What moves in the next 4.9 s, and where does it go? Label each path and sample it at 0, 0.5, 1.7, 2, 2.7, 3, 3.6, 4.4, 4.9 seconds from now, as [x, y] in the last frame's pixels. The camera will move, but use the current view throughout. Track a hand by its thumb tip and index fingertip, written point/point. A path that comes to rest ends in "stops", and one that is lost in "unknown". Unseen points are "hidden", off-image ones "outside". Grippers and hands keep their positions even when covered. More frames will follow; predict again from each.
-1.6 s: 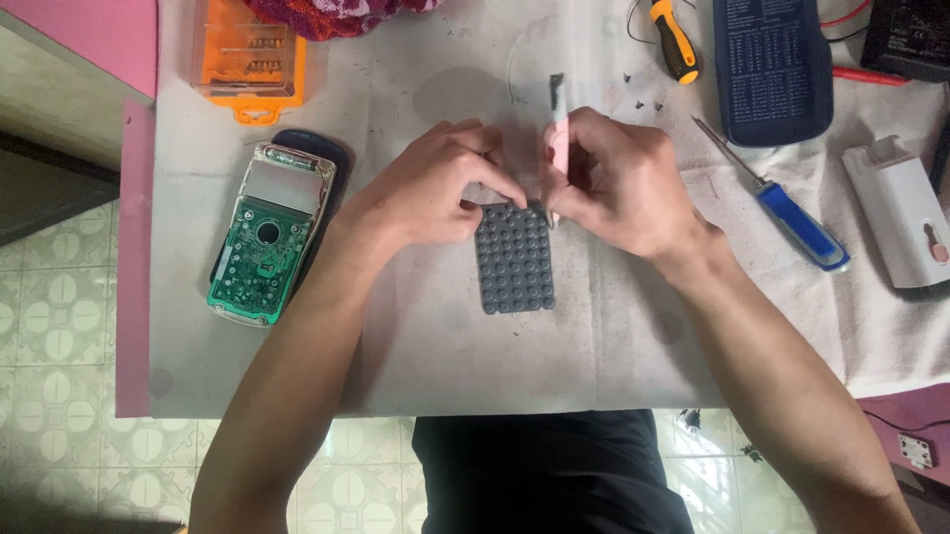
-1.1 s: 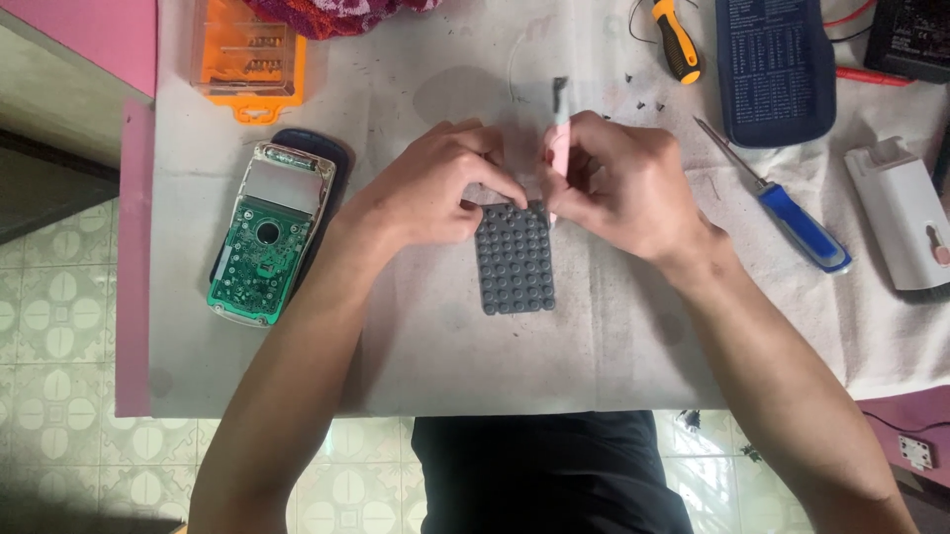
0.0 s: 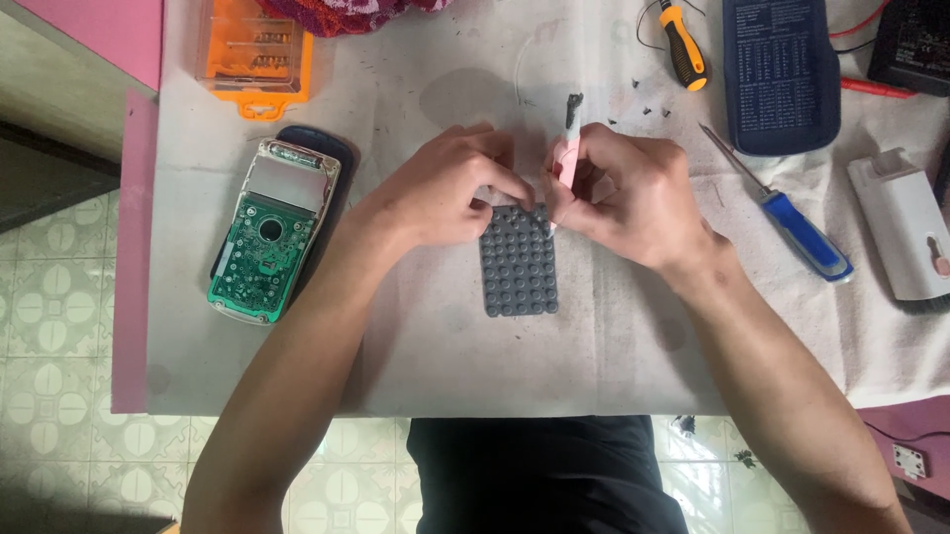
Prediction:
left hand: [483, 202]/[544, 201] [482, 176]/[499, 195] [478, 178]/[499, 196] [475, 177]/[500, 194] [483, 174]/[502, 192] [483, 177]/[496, 192] [487, 176]/[497, 187] [487, 181]/[500, 202] [491, 181]/[503, 198]

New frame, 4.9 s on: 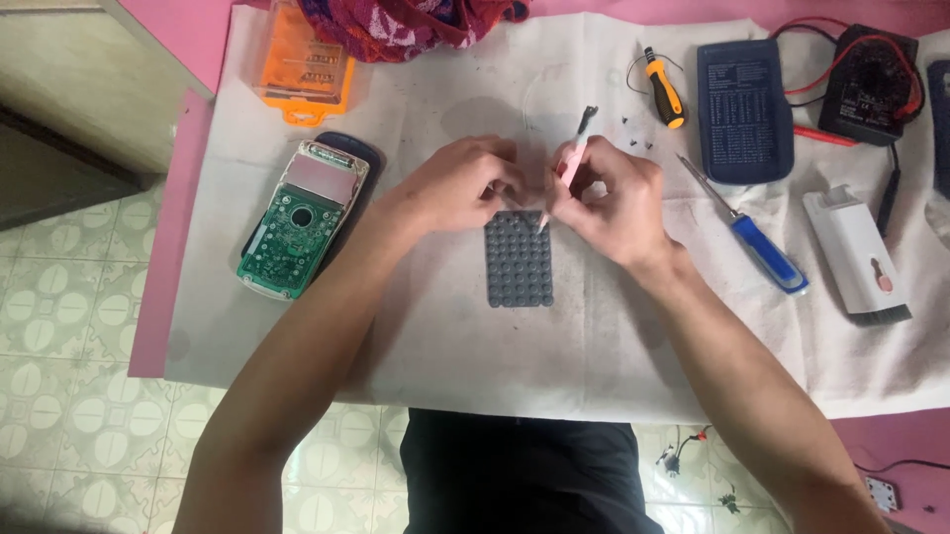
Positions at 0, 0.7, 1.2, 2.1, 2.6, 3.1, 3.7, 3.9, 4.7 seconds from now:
pink and white cleaning pen with brush end: [568, 168] [567, 167] [555, 174] [560, 171] [559, 177] stops
right hand: [549, 170]/[560, 178] [549, 172]/[562, 177] [529, 184]/[545, 187] [537, 178]/[554, 181] [532, 185]/[550, 186] [532, 185]/[548, 183] [529, 189]/[547, 191] stops

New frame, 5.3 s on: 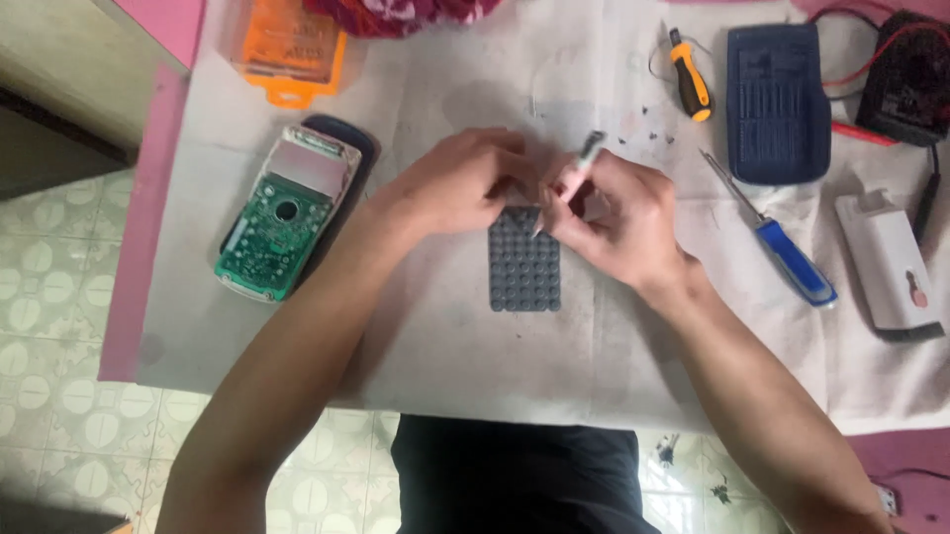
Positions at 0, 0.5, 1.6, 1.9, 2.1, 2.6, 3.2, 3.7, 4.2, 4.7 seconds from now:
left hand: [525, 181]/[529, 199] [528, 185]/[530, 205] [528, 185]/[527, 206] [526, 191]/[532, 204] [533, 191]/[524, 200] [478, 200]/[486, 198] [478, 210]/[488, 209] [488, 213]/[498, 203] [484, 215]/[487, 211] [481, 223]/[473, 218]

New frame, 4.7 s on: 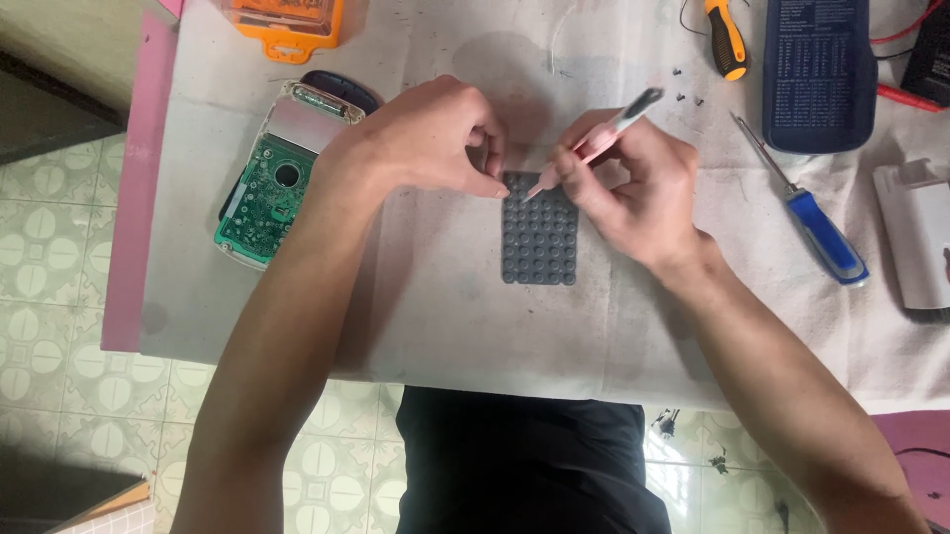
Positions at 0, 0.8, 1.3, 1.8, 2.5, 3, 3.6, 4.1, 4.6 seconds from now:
pink and white cleaning pen with brush end: [592, 145] [579, 155] [581, 148] [593, 144] [582, 152] [576, 156] [579, 153] [571, 164] [574, 163]
left hand: [495, 190]/[487, 185] [493, 193]/[481, 188] [489, 193]/[484, 190] [492, 196]/[485, 190] [495, 192]/[480, 182] [494, 192]/[476, 183] [487, 202]/[473, 189] [495, 223]/[469, 188] [502, 224]/[464, 184]
right hand: [560, 150]/[586, 165] [551, 161]/[575, 171] [550, 153]/[565, 163] [564, 145]/[586, 162] [553, 157]/[582, 172] [546, 161]/[576, 180] [550, 156]/[570, 168] [538, 170]/[556, 180] [543, 170]/[556, 176]

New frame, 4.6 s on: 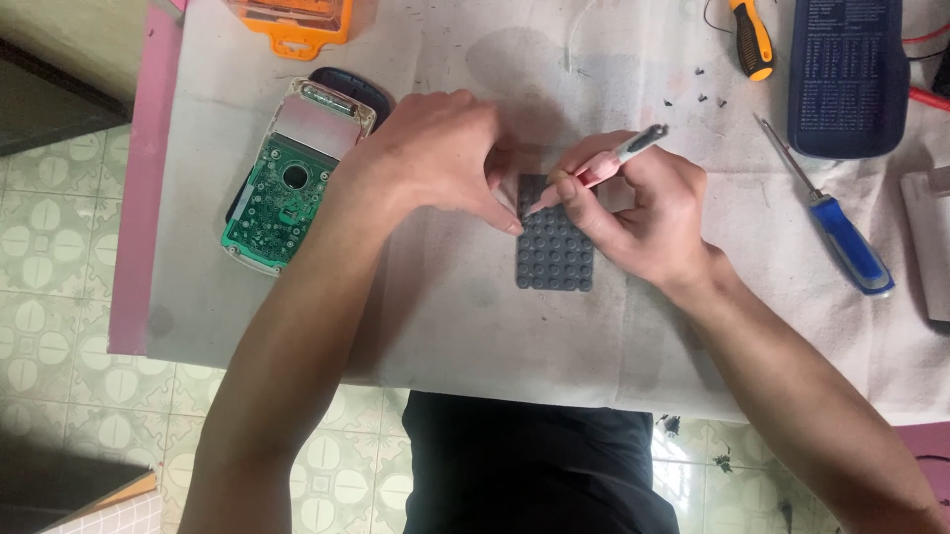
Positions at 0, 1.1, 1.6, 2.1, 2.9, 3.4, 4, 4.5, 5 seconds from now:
pink and white cleaning pen with brush end: [595, 169] [597, 164] [603, 162] [605, 158] [602, 162] [618, 154] [603, 165] [598, 169] [591, 172]
left hand: [516, 229]/[478, 187] [513, 234]/[485, 191] [514, 234]/[486, 192] [511, 233]/[483, 198] [513, 236]/[481, 197] [513, 236]/[487, 197] [514, 235]/[497, 196] stops
right hand: [563, 177]/[576, 183] [565, 172]/[594, 184] [571, 165]/[582, 175] [570, 165]/[596, 175] [568, 169]/[590, 178] [589, 157]/[610, 175] [557, 174]/[588, 184] [559, 173]/[579, 180] [560, 177]/[588, 186]

